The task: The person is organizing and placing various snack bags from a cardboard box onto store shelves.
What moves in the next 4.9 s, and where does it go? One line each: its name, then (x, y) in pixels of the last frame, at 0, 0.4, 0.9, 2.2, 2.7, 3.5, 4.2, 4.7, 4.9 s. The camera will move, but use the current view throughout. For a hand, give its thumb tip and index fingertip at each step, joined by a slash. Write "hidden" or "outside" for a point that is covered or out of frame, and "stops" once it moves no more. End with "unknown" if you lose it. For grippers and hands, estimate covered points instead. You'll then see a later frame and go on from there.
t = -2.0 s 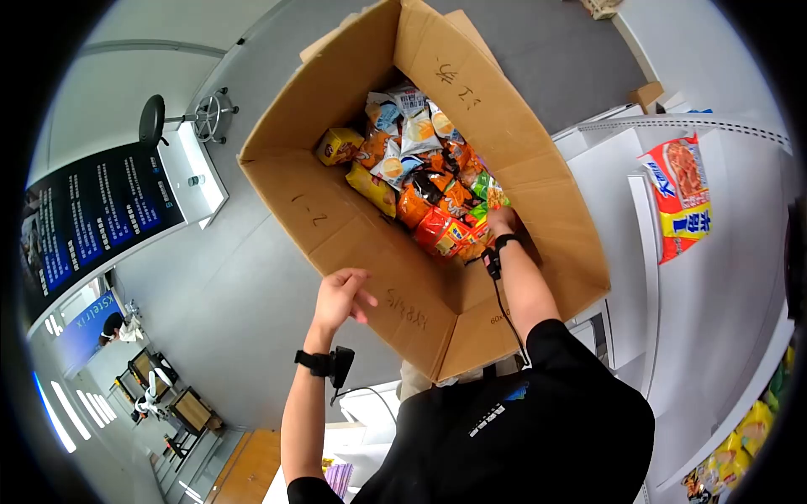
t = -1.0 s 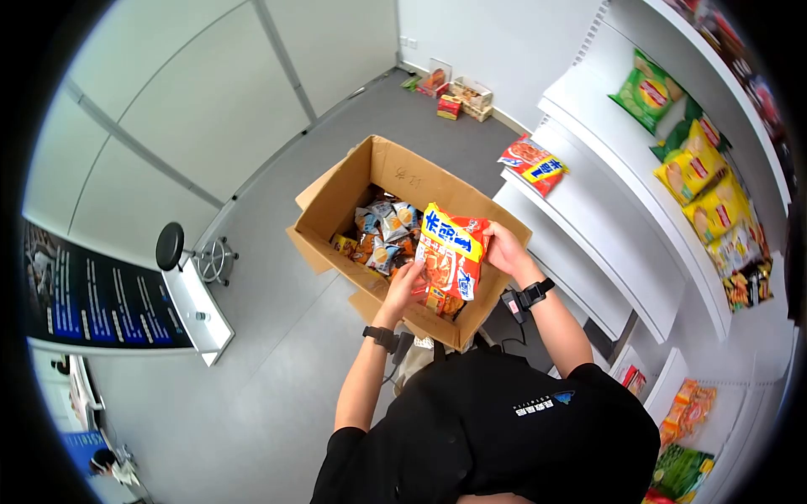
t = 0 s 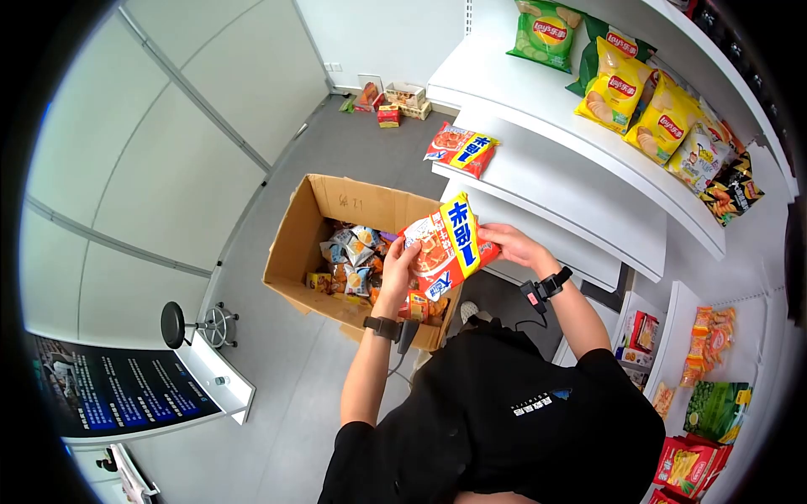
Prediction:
red and yellow noodle packet: (448, 247) (457, 233) (467, 154) (465, 149) stops
left hand: (415, 244)/(415, 236) (430, 225)/(431, 220) (422, 228)/(415, 223) (409, 246)/(406, 242) (398, 263)/(399, 260) (360, 308)/(367, 307) (360, 297)/(367, 307) (364, 275)/(372, 277) (378, 270)/(384, 273)
right hand: (481, 231)/(471, 233) (484, 231)/(476, 222) (481, 161)/(476, 157) (474, 146)/(479, 151) (499, 151)/(501, 166) (450, 214)/(461, 215) (417, 202)/(428, 198) (419, 211)/(432, 203) (419, 208)/(429, 205)

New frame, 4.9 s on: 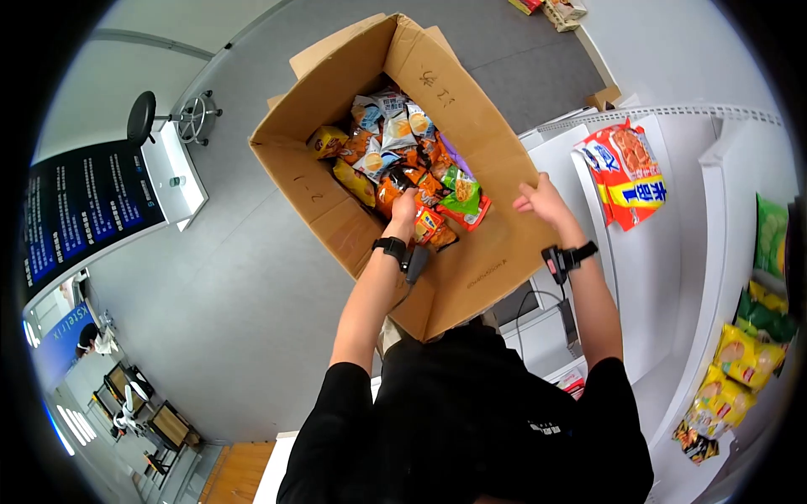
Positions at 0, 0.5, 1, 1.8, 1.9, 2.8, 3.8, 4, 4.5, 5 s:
white yogurt snack bag: (397, 132) (396, 133) (397, 129) (410, 156) (412, 166) (534, 370) (583, 465) (584, 466) (606, 446) (604, 434)
left hand: (412, 189)/(417, 194) (399, 149)/(386, 157) (397, 143)/(385, 149) (395, 190)/(391, 191) (390, 209)/(385, 210) (485, 414)/(502, 381) (566, 482)/(576, 470) (571, 480)/(579, 471) (598, 461)/(602, 453) (603, 444)/(610, 436)
right hand: (523, 183)/(532, 182) (529, 175)/(532, 181) (528, 174)/(533, 178) (512, 180)/(535, 166) (497, 193)/(513, 172) (518, 424)/(534, 393) (571, 489)/(574, 480) (573, 488)/(575, 479) (596, 467)/(598, 455) (599, 447)/(598, 439)

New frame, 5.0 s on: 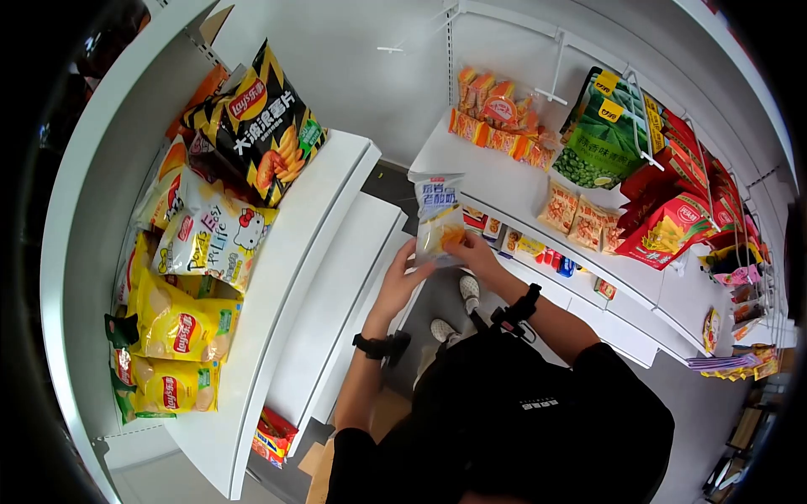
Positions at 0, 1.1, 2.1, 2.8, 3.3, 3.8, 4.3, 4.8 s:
white yogurt snack bag: (439, 217) (458, 158) (454, 161) (454, 161) (454, 161) (454, 161) hidden hidden
left hand: (430, 267)/(420, 243) (398, 289)/(395, 267) (402, 320)/(406, 311) (441, 416)/(439, 407) (431, 490)/(428, 482) outside outside outside
right hand: (447, 243)/(447, 234) (457, 173)/(467, 189) (525, 223)/(518, 227) (526, 257)/(521, 261) (448, 331)/(447, 334) (388, 427)/(390, 427) (349, 466)/(353, 467) (342, 470)/(350, 466)

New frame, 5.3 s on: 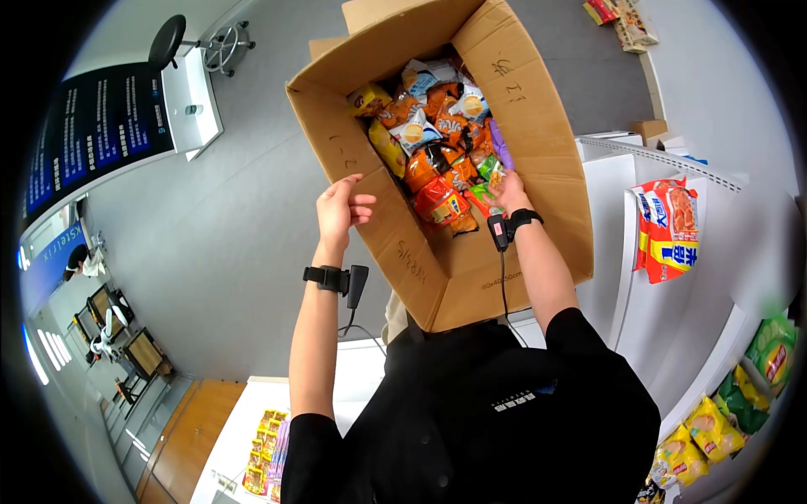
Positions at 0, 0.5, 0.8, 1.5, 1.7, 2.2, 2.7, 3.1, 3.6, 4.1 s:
purple snack bag: (501, 145) (501, 145) (501, 145) (497, 138) (489, 145) (442, 193) (453, 354) (496, 420) (533, 491) outside
left hand: (350, 179)/(361, 177) (351, 175)/(363, 177) (350, 175)/(362, 179) (350, 177)/(363, 180) (350, 178)/(364, 179) (382, 199)/(385, 192) (427, 323)/(453, 283) (506, 403)/(511, 362) (529, 480)/(546, 470) (520, 502)/(525, 494)
right hand: (505, 168)/(501, 177) (506, 155)/(506, 163) (499, 156)/(503, 168) (495, 163)/(486, 166) (478, 166)/(470, 169) (452, 221)/(443, 230) (443, 366)/(452, 354) (461, 411)/(468, 405) (519, 470)/(524, 460) (502, 496)/(511, 488)

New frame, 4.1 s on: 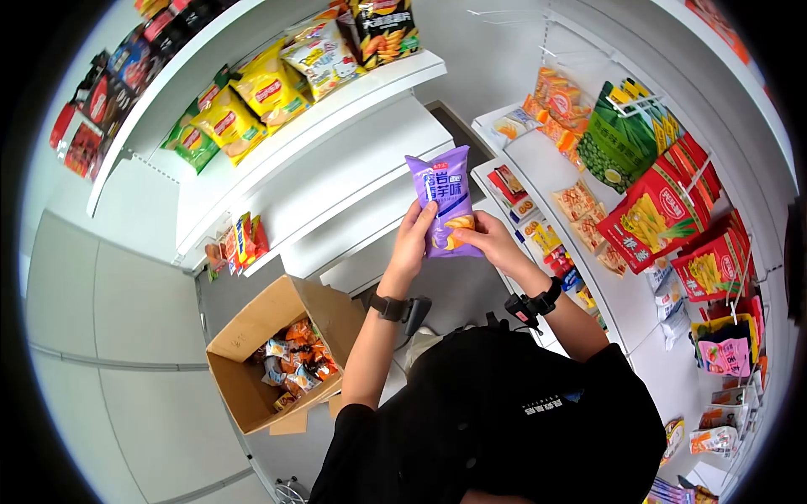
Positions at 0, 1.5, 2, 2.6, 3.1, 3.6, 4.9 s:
purple snack bag: (445, 203) (467, 132) (527, 149) stops
left hand: (431, 204)/(440, 197) (428, 121)/(440, 124) (447, 107)/(455, 111) (435, 117)/(443, 121) (415, 130)/(424, 133) (418, 158)/(428, 163) (402, 244)/(411, 243)
right hand: (457, 231)/(455, 221) (458, 143)/(465, 135) (522, 146)/(523, 150) (527, 142)/(529, 155) (528, 152)/(525, 172) (526, 180)/(518, 189) (524, 214)/(513, 222)

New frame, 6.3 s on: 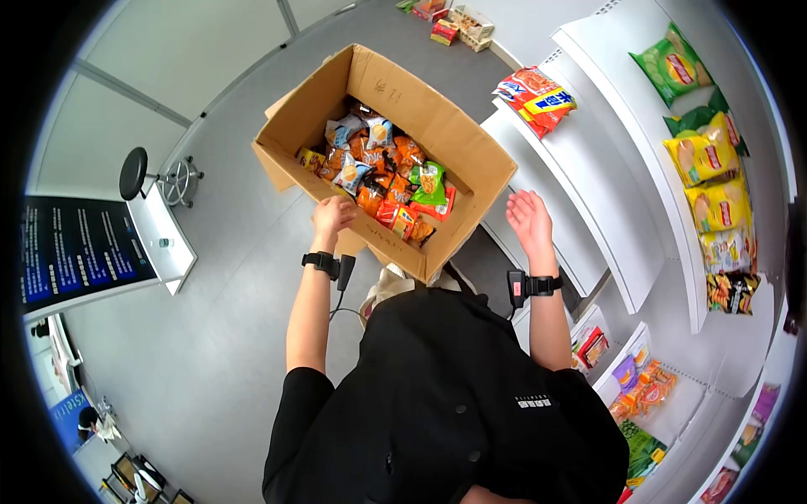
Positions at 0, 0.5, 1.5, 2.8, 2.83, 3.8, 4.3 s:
bright green snack bag: (429, 183) (429, 183) (425, 184) (391, 188) (391, 186) (453, 182) (480, 183)
left hand: (337, 196)/(343, 198) (319, 194)/(338, 200) (319, 188)/(337, 201) (327, 190)/(342, 203) (327, 191)/(342, 203) (392, 168)/(407, 174) (461, 180)/(462, 174)
right hand: (533, 192)/(518, 193) (442, 147)/(434, 155) (425, 173)/(441, 178) (392, 170)/(399, 177) (391, 169)/(397, 176) (479, 180)/(468, 168) (501, 210)/(487, 192)

